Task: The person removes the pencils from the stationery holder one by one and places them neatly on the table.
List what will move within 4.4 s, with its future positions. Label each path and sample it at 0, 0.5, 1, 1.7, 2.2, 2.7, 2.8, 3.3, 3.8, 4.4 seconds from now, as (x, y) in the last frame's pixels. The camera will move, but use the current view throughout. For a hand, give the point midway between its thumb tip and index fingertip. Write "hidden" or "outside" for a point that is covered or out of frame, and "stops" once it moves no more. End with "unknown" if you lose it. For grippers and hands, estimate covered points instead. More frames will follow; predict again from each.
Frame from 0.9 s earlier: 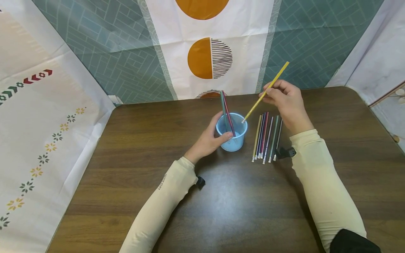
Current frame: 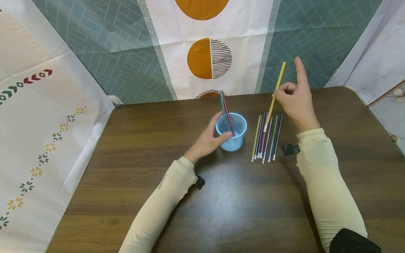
yellow pencil: (275, 96) (273, 98) (274, 104) (282, 118) (286, 133) (284, 135) (284, 136) (285, 136) (282, 136) (281, 136)
right hand: (286, 74) (278, 79) (284, 81) (286, 94) (288, 112) (285, 117) (286, 117) (287, 119) (285, 120) (284, 118)

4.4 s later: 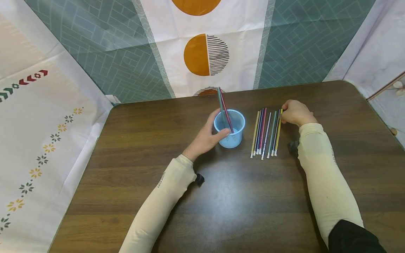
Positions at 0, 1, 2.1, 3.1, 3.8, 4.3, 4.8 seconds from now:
red pencil: (227, 112) (227, 112) (231, 115) (243, 105) (255, 98) (271, 89) (279, 91)
right hand: (282, 114) (268, 95) (226, 104) (242, 87) (260, 73) (279, 64) (286, 67)

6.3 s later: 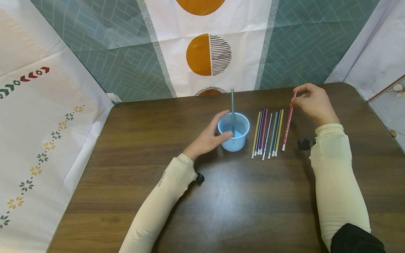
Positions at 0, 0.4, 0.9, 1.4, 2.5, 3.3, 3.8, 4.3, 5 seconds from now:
red pencil: (289, 120) (288, 127) (286, 131) (286, 132) stops
teal pencil: (233, 112) (233, 112) (233, 112) (233, 112) (233, 112) (233, 112) (233, 112) (234, 112) (243, 107)
right hand: (292, 95) (291, 103) (291, 106) (288, 105) (285, 112) (287, 107) (262, 94) (231, 96) (238, 88)

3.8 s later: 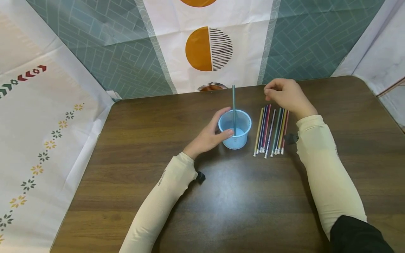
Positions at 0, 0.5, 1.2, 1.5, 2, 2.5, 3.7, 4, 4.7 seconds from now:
teal pencil: (234, 110) (234, 109) (244, 104) (245, 103) (251, 97) (263, 89) (266, 88) (275, 89) (294, 100)
right hand: (264, 90) (232, 92) (239, 84) (240, 81) (248, 71) (264, 62) (270, 58) (282, 58) (298, 72)

